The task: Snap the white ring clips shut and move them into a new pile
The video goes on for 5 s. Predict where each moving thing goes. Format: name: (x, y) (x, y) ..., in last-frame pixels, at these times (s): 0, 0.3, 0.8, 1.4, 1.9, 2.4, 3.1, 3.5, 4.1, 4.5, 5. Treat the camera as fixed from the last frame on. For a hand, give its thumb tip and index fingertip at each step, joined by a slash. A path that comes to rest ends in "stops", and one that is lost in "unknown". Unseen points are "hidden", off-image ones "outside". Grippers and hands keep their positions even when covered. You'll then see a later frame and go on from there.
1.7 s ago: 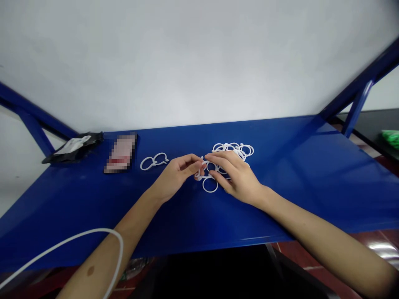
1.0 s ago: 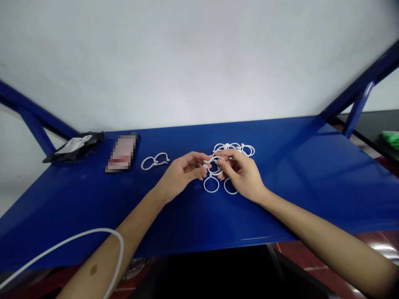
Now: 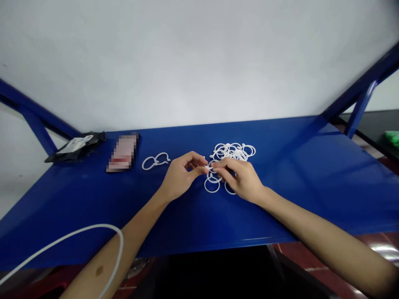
white ring clip: (214, 173) (221, 158) hidden hidden hidden hidden hidden hidden hidden hidden hidden
white ring clip: (162, 158) (162, 158) (174, 160) (188, 163) (199, 178) (186, 168) (203, 177) (204, 179) (201, 180) (207, 167) (205, 170)
white ring clip: (149, 163) (149, 163) hidden hidden (198, 166) (181, 158) (197, 170) (197, 171) (194, 170) (190, 172) (171, 167)
left hand: (210, 167)/(206, 164) (193, 158)/(192, 157) (170, 159)/(171, 155) (190, 155)/(194, 156) (199, 154)/(201, 155) (177, 141)/(184, 144) (197, 150)/(201, 155) (199, 152)/(202, 157) (194, 153)/(198, 157) (192, 157)/(196, 161) (184, 152)/(185, 149)
right hand: (216, 169)/(212, 170) (224, 155)/(221, 154) (227, 152)/(224, 151) (225, 152)/(222, 153) (222, 157)/(216, 148) (210, 173)/(205, 167) (210, 175)/(212, 180) (213, 176)/(204, 177) (212, 176)/(209, 183) (217, 168)/(213, 171) (210, 173)/(212, 172)

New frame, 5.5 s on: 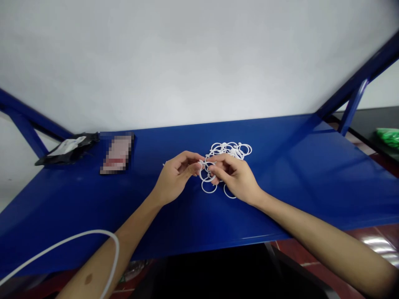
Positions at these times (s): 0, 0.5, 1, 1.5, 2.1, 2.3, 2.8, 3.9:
white ring clip: (207, 171) (210, 180) (215, 182) (216, 162) hidden hidden hidden hidden
white ring clip: (166, 165) (166, 165) (166, 165) (175, 165) (182, 165) (196, 170) (206, 168) hidden
pile of white ring clips: (228, 153) (228, 153) (228, 153) (228, 153) (228, 153) (228, 153) (228, 153) (223, 162)
left hand: (203, 162)/(203, 161) (208, 169)/(205, 168) (210, 171)/(209, 176) (189, 155)/(181, 154) (186, 154)/(188, 154) (196, 158)/(198, 157) (205, 168)/(203, 162) (213, 175)/(209, 163)
right hand: (209, 168)/(207, 163) (208, 171)/(211, 174) (216, 175)/(213, 179) (219, 158)/(219, 159) (227, 151)/(219, 146) (214, 166)/(207, 161) (213, 166)/(210, 165) (230, 146)/(226, 146)

